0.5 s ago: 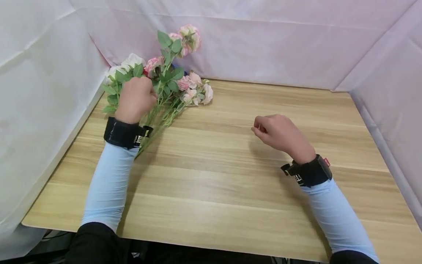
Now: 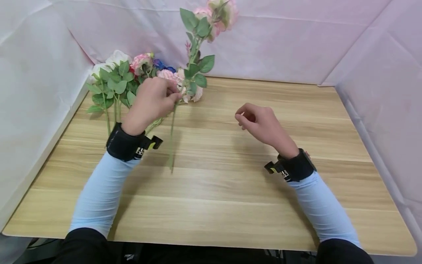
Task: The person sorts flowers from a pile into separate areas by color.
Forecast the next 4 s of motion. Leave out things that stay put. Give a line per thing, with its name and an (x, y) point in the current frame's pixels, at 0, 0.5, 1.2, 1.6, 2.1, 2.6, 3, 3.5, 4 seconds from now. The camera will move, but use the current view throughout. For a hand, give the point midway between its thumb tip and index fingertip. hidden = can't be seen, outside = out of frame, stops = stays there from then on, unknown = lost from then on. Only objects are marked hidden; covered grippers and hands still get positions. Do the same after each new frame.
pink rose stem with broad leaves: (193, 67) (236, 80) (238, 77) (262, 81) (309, 93) (319, 103) (318, 106) (305, 105) (305, 105)
left hand: (180, 97) (225, 120) (232, 122) (223, 117) (207, 104) (203, 102) (203, 102) (203, 103) (197, 101)
right hand: (236, 117) (229, 114) (230, 113) (255, 114) (306, 119) (322, 126) (323, 127) (302, 115) (241, 103)

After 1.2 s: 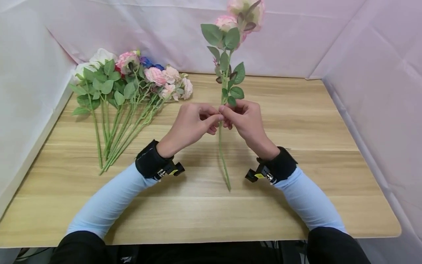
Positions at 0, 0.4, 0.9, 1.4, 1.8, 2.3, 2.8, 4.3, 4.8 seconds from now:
pink rose stem with broad leaves: (226, 76) (249, 79) (295, 88) (306, 97) (305, 100) (292, 99) stops
pink rose stem with green bud: (136, 90) (136, 90) (136, 90) (136, 90) (136, 90) (136, 90) (136, 90) (132, 90) (134, 81)
left hand: (223, 119) (214, 114) (197, 101) (193, 99) (193, 99) (193, 100) (187, 99) (128, 108) (130, 96)
right hand: (220, 110) (245, 109) (294, 112) (309, 119) (311, 119) (290, 108) (231, 99) (214, 100) (215, 100)

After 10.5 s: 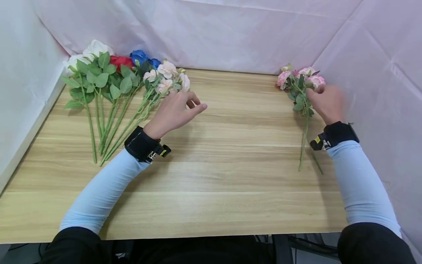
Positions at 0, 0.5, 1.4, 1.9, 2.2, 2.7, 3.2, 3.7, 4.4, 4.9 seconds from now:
pale peach peony stem: (160, 94) (160, 94) (160, 94) (160, 94) (160, 94) (160, 94) (158, 96) (154, 85) (160, 73) (185, 77)
left hand: (203, 106) (199, 102) (188, 92) (146, 82) (140, 104) (144, 101) (145, 110) (142, 101) (157, 92) (187, 98)
right hand: (313, 94) (254, 88) (216, 98) (216, 98) (216, 99) (216, 99) (214, 100) (214, 101) (213, 102) (199, 107)

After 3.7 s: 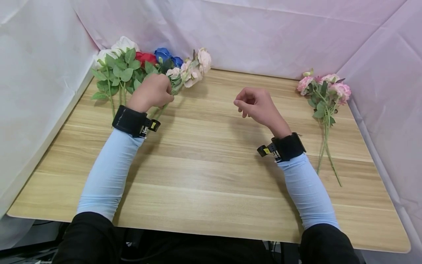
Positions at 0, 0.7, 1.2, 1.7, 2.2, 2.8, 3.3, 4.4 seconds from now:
pale peach peony stem: (179, 83) (187, 72) (211, 77) (222, 80) (224, 83) (267, 88) (290, 95) (290, 103)
left hand: (164, 98) (180, 90) (209, 98) (223, 100) (227, 98) (216, 94) (212, 95) (211, 94)
right hand: (235, 102) (234, 103) (220, 108) (220, 111) (224, 111) (266, 107) (289, 111) (290, 112)

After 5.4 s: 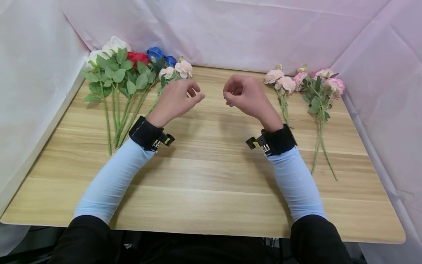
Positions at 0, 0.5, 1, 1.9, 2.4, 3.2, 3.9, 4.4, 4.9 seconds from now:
pale peach leafy flower stem: (164, 85) (164, 85) (165, 88) (166, 70) (172, 63) (214, 75) (220, 78) (223, 77) (255, 76)
left hand: (200, 93) (163, 87) (156, 106) (156, 91) (165, 80) (206, 96) (216, 99) (219, 104) (215, 106)
right hand: (225, 93) (223, 98) (222, 99) (221, 100) (222, 100) (215, 92) (212, 95) (217, 93) (248, 90)

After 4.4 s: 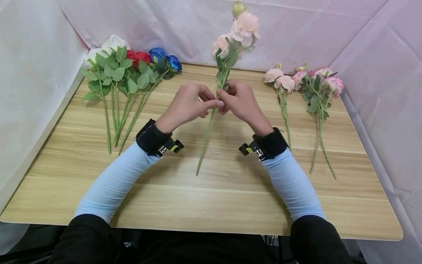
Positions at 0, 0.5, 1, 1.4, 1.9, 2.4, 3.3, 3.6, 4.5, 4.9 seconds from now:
pale peach leafy flower stem: (223, 76) (254, 74) (286, 82) (284, 87) (281, 88) stops
left hand: (219, 102) (215, 105) (213, 105) (211, 104) (211, 104) (211, 103) (206, 99) (199, 88) (141, 95) (139, 93)
right hand: (217, 92) (248, 89) (288, 94) (285, 99) (282, 101) (286, 99) (221, 87) (217, 92) (213, 97) (212, 98)

